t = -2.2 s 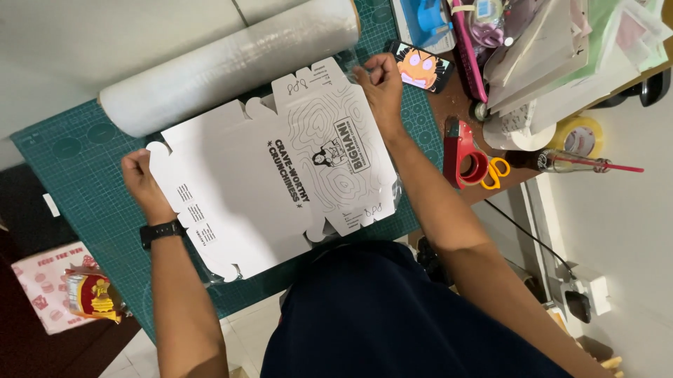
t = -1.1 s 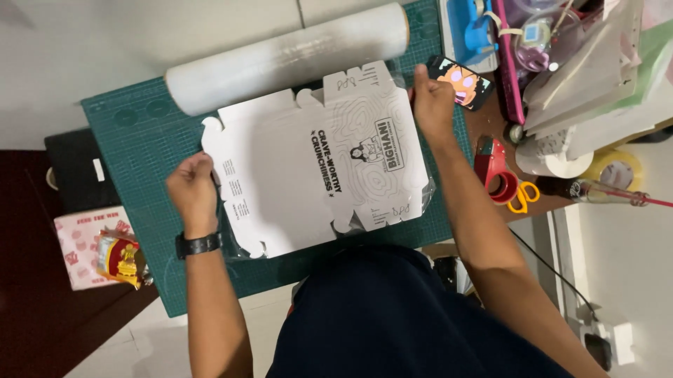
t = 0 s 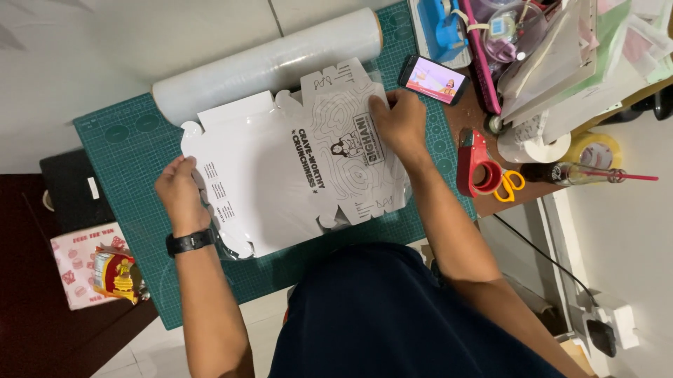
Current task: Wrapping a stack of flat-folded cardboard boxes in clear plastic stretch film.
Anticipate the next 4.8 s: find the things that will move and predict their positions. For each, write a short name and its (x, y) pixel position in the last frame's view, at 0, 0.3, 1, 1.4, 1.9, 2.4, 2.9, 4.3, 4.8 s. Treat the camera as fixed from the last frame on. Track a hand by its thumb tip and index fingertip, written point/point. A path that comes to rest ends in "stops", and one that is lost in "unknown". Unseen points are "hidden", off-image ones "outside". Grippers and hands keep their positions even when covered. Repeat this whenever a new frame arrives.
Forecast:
stack of flat white printed cardboard boxes: (294, 158) (296, 158) (296, 158) (298, 157) (301, 158) (301, 158) (308, 166) stops
roll of clear stretch film: (267, 65) (267, 65) (267, 65) (267, 65) (267, 65) (267, 65) (272, 69) (320, 212) (330, 253)
left hand: (196, 161)/(193, 157) (191, 156)/(194, 156) (189, 153)/(191, 150) (194, 154)/(194, 150) (192, 153)/(193, 151) (193, 149)/(192, 148) (169, 112)/(163, 118) (179, 282)/(173, 257) (174, 329)/(169, 290)
right hand: (375, 97)/(382, 100) (375, 97)/(378, 104) (383, 92)/(377, 101) (385, 93)/(380, 98) (386, 96)/(383, 101) (386, 92)/(390, 92) (388, 40)/(398, 40) (488, 141)/(488, 141) (509, 183)/(509, 176)

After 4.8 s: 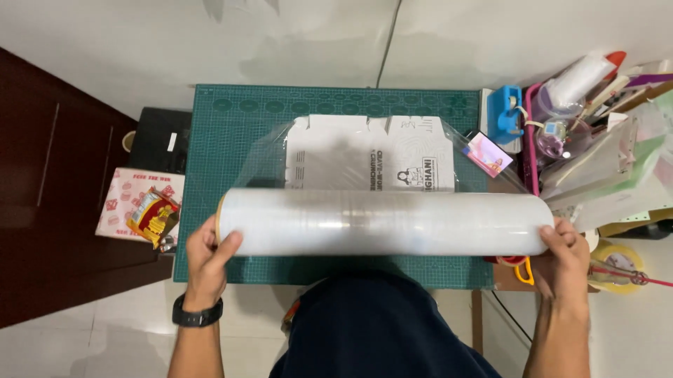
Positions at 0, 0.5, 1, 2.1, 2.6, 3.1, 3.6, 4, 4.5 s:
roll of clear stretch film: (384, 223) (388, 255) (421, 252) (373, 229) (397, 291) (415, 310) (390, 311) (378, 292) (377, 278)
left hand: (238, 231)/(239, 207) (234, 271)/(209, 291) (217, 258)/(236, 257) (340, 188)/(358, 179) (352, 172)/(371, 165) (254, 206)/(265, 200) (356, 244)/(370, 233) (387, 249)/(413, 243) (387, 236)/(413, 233)
right hand: (544, 227)/(544, 225) (545, 271)/(550, 259) (592, 295)/(567, 233) (407, 256)/(431, 222) (424, 302)/(426, 282) (430, 312)/(425, 295) (409, 312)/(409, 306) (391, 286)/(399, 298) (389, 265)/(398, 293)

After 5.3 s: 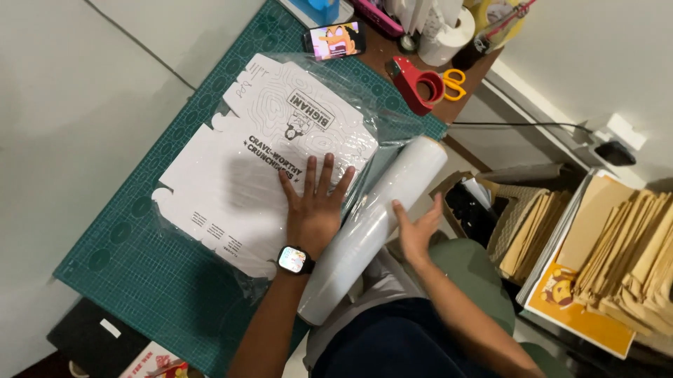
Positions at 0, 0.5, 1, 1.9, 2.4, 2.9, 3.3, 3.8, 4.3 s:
roll of clear stretch film: (371, 229) (387, 203) (370, 223) (368, 236) (365, 239) (365, 239) (365, 239) (362, 242) (367, 243)
yellow-handled scissors: (449, 84) (449, 84) (449, 80) (480, 103) (479, 116) (449, 128) (439, 137) (409, 185) (344, 259)
left hand: (342, 194)/(354, 168) (340, 204)/(354, 175) (378, 251)/(370, 263) (364, 240)/(357, 259) (365, 243)/(354, 265) (363, 241)/(352, 266) (364, 240)/(352, 265) (366, 242)/(353, 263) (370, 240)/(360, 256)
right hand: (393, 201)/(434, 196) (464, 103)/(466, 93) (457, 98)/(450, 89) (488, 106)/(483, 93) (512, 139)/(470, 108) (485, 137)/(436, 125) (458, 138)/(428, 137) (433, 197)/(397, 186) (354, 255)/(333, 259)

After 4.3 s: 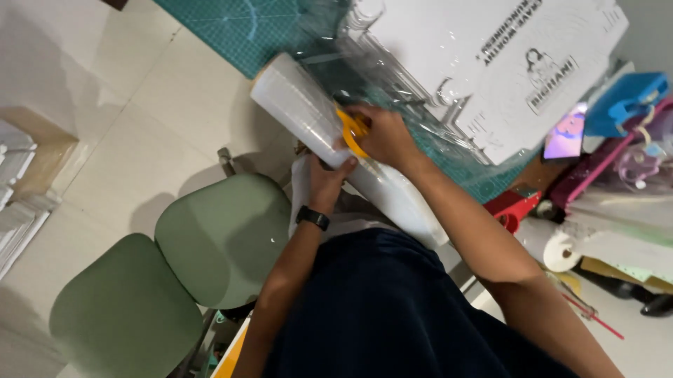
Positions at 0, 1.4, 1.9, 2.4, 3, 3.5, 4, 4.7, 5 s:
roll of clear stretch film: (347, 153) (312, 158) (376, 36) outside outside outside (618, 21) stops
yellow-handled scissors: (345, 121) (519, 253) (490, 231) (481, 222) (496, 209) (502, 193) (505, 198) (528, 187) (528, 187)
left hand: (357, 156)/(326, 145) (323, 147)/(306, 150) unknown
right hand: (348, 134)/(343, 107) (468, 258)/(503, 237) (453, 230)/(469, 217) (445, 222)/(461, 216) (453, 217)/(467, 207) (459, 202)/(470, 194) (460, 204)/(464, 203) (459, 180)/(480, 195) (458, 183)/(460, 186)

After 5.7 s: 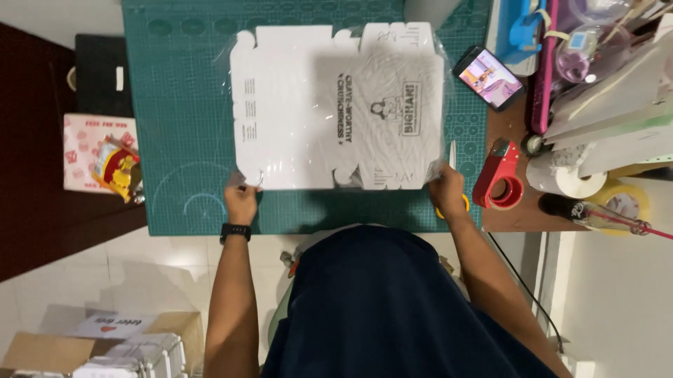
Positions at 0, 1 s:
left hand: (254, 179)/(255, 181) (220, 185)/(240, 160)
right hand: (428, 171)/(432, 170) (443, 152)/(419, 149)

